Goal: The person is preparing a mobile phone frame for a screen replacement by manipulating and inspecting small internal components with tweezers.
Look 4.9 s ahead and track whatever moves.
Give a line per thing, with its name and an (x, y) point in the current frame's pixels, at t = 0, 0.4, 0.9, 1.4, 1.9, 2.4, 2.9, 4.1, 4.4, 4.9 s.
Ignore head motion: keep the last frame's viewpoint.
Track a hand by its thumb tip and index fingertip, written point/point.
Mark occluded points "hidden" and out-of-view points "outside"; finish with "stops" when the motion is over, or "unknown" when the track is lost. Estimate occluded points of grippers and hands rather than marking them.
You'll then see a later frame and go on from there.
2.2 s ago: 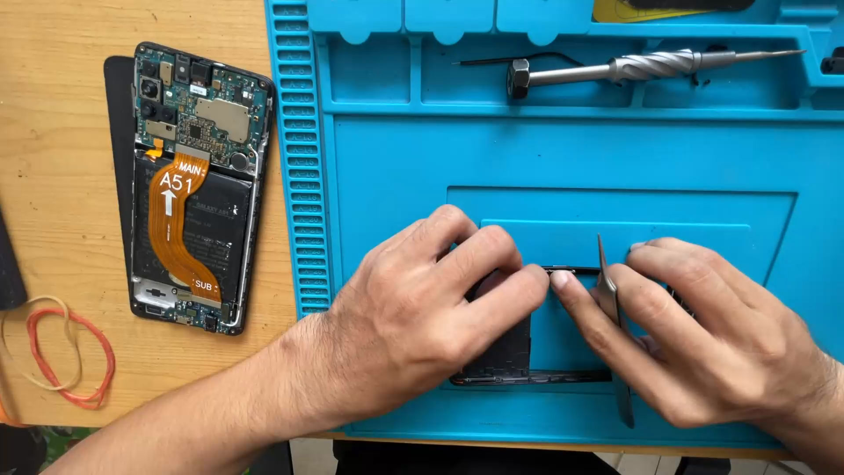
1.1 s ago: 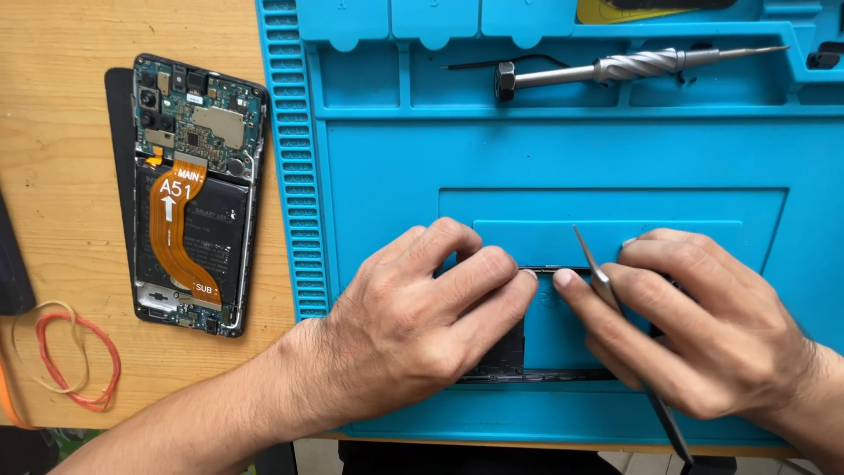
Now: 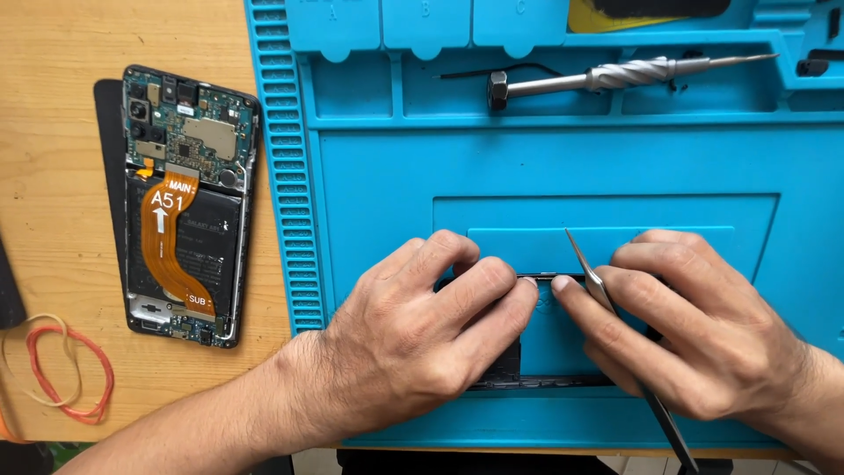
black phone mid-frame: (568, 330) (563, 330) (563, 338) (573, 355) (569, 359) (570, 339) (567, 338) (560, 366) (563, 377) (587, 388)
metal tweezers: (630, 351) (631, 315) (623, 324) (656, 369) (660, 351) (648, 332) (706, 358) (656, 383) (643, 374) (677, 352)
left hand: (515, 288)/(523, 283) (525, 297)/(524, 296) (518, 303)/(520, 303) (538, 331)/(544, 291) (534, 343)/(541, 304) (497, 283)/(515, 287) (495, 276)/(502, 294) (494, 348)/(511, 345) (487, 343)/(497, 350) (490, 434)/(510, 278)
right hand: (585, 318)/(567, 281) (562, 297)/(567, 261) (564, 294)/(565, 272) (608, 367)/(585, 326) (587, 324)/(590, 301) (582, 298)/(582, 276) (639, 345)/(614, 273) (635, 365)/(593, 324) (605, 418)/(578, 319) (596, 337)/(583, 311)

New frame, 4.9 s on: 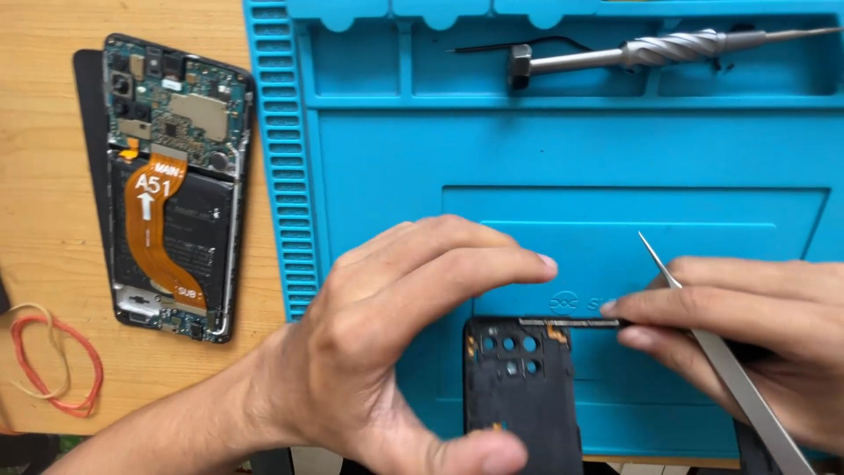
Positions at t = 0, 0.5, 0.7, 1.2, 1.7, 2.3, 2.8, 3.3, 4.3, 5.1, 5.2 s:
black phone mid-frame: (620, 396) (618, 316) (616, 315) (612, 311) (620, 316) (637, 327) (645, 337) (678, 330) (695, 333) (678, 335) (679, 338)
metal tweezers: (723, 359) (716, 312) (710, 332) (696, 328) (705, 342) (786, 418) outside hidden hidden hidden hidden
left hand: (520, 453)/(540, 272) (557, 349)/(570, 263) (556, 339)/(568, 256) (544, 315)/(563, 253) (567, 284)/(564, 251) (591, 231)/(580, 267) (576, 229)/(576, 263) (637, 303)/(668, 252) (591, 269)/(647, 247) (597, 286)/(629, 290) (595, 284)/(635, 282)
right hand: (623, 338)/(608, 309) (638, 275)/(625, 230) (650, 265)/(620, 255) (641, 256)/(613, 253) (654, 257)/(623, 258) (661, 257)/(629, 266) (817, 141)/(790, 109) (669, 259)/(688, 244) (701, 261)/(712, 249) (697, 263)/(677, 256) (711, 264)/(680, 260)

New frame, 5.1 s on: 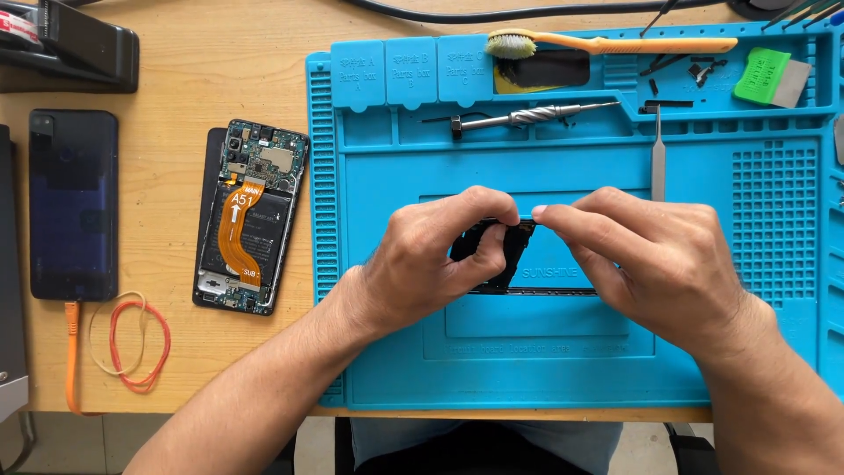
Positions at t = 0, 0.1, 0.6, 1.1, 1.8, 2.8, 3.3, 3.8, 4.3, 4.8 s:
left hand: (498, 227)/(510, 222) (498, 227)/(511, 216) (499, 224)/(511, 203) (499, 224)/(511, 200) (496, 226)/(508, 199) (494, 224)/(506, 197) (496, 226)/(509, 199) (496, 224)/(506, 219) (498, 226)/(507, 223) (498, 227)/(517, 207)
right hand: (565, 225)/(544, 214) (571, 223)/(543, 213) (562, 226)/(572, 218) (562, 220)/(572, 217) (563, 217)/(570, 220) (559, 222)/(569, 211) (564, 218)/(568, 218) (560, 221)/(567, 212) (558, 224)/(568, 212) (565, 219)/(539, 218)

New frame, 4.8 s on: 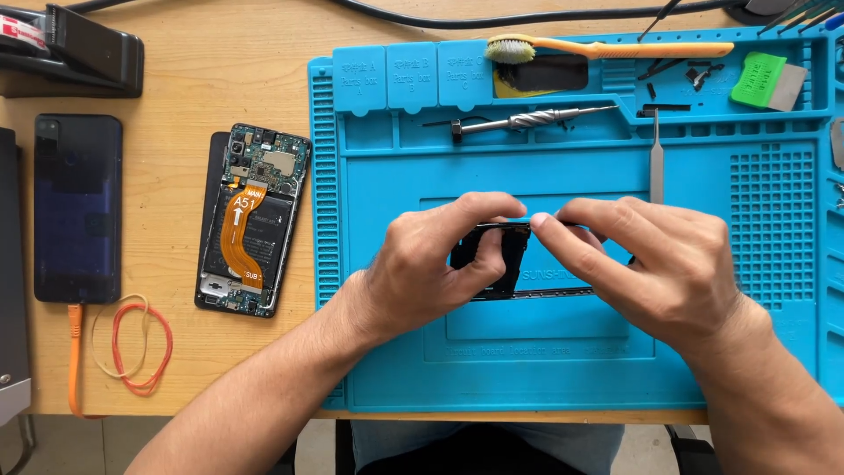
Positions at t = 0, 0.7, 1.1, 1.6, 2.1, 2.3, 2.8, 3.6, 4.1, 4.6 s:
black phone mid-frame: (550, 260) (543, 263) (543, 264) (547, 267) (550, 267) (550, 267) (548, 263) (550, 262) (552, 251) (543, 301)
metal tweezers: (657, 185) (657, 185) (657, 185) (657, 185) (657, 185) (657, 185) (657, 185) (657, 185) (656, 211) (775, 211)
left hand: (497, 229)/(516, 208) (512, 237)/(504, 233) (518, 242)/(520, 209) (513, 241)/(525, 217) (515, 238)/(527, 230) (513, 239)/(528, 228) (519, 240)/(502, 227) (519, 238)/(520, 199) (514, 226)/(522, 200) (507, 261)/(510, 257)
right hand: (564, 221)/(538, 220) (562, 223)/(534, 225) (552, 238)/(554, 220) (552, 235)/(563, 229) (550, 234)/(560, 226) (549, 236)/(556, 225) (552, 232)/(565, 221) (554, 224)/(560, 226) (643, 154)/(691, 148) (730, 189)/(726, 163)

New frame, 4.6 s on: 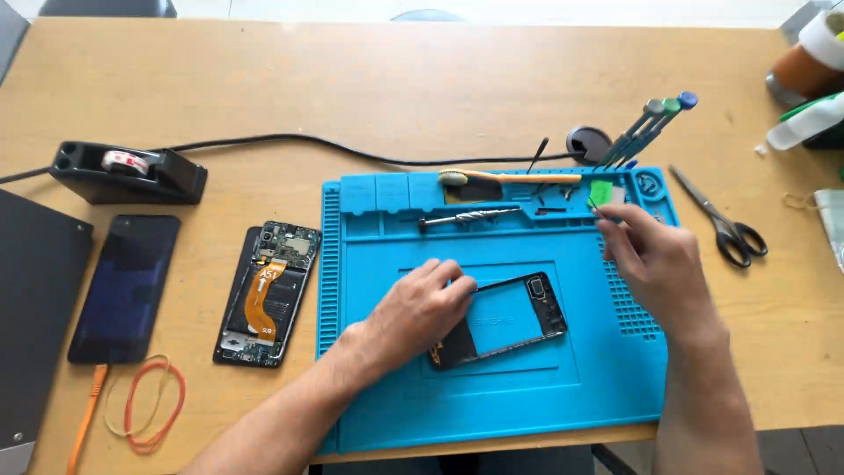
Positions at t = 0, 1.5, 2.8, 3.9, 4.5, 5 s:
black phone mid-frame: (496, 322) (500, 305) (504, 306) (512, 305) (510, 304) (505, 301)
metal tweezers: (615, 232) (507, 305) (513, 308) (527, 204) (546, 206) (578, 297)
left hand: (467, 293)/(468, 290) (468, 281)/(471, 279) (468, 280)/(463, 283) (465, 268)/(464, 285) stops
right hand: (601, 231)/(596, 216) (518, 316)/(509, 305) (517, 311)/(508, 300) (496, 226)/(480, 255) (514, 227)/(495, 255) (523, 293)/(502, 283)

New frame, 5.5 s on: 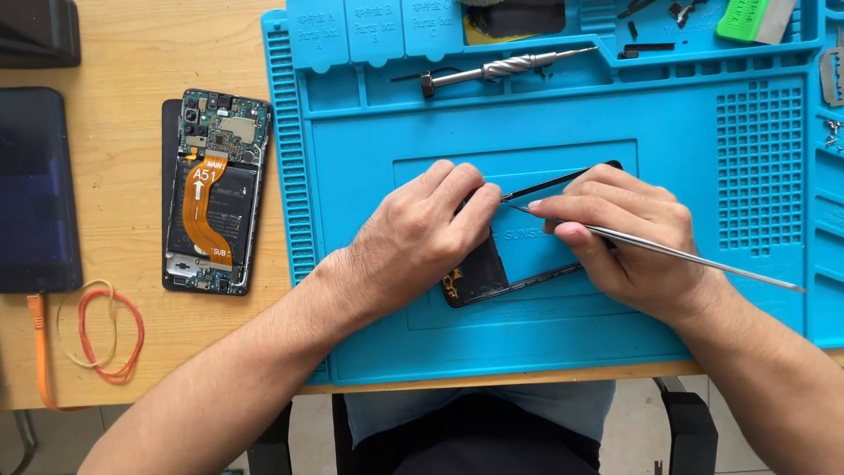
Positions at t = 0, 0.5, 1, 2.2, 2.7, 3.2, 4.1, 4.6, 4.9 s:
metal tweezers: (653, 247) (645, 245) (749, 219) (799, 205) (752, 187) stops
double-edge razor blade: (833, 75) (833, 75) (833, 75) (833, 75) (833, 75) (833, 75) (833, 75) outside (838, 65)
left hand: (474, 186)/(478, 205) (475, 183)/(476, 205) (467, 186)/(473, 212) (537, 432)/(537, 417) (398, 391)/(400, 379) (396, 394)/(393, 401) (435, 313)/(425, 309) (483, 196)/(492, 182) (474, 188)/(476, 176)
right hand: (560, 232)/(532, 210) (553, 231)/(530, 205) (652, 220)/(605, 219) (753, 236)/(748, 286) outside unknown

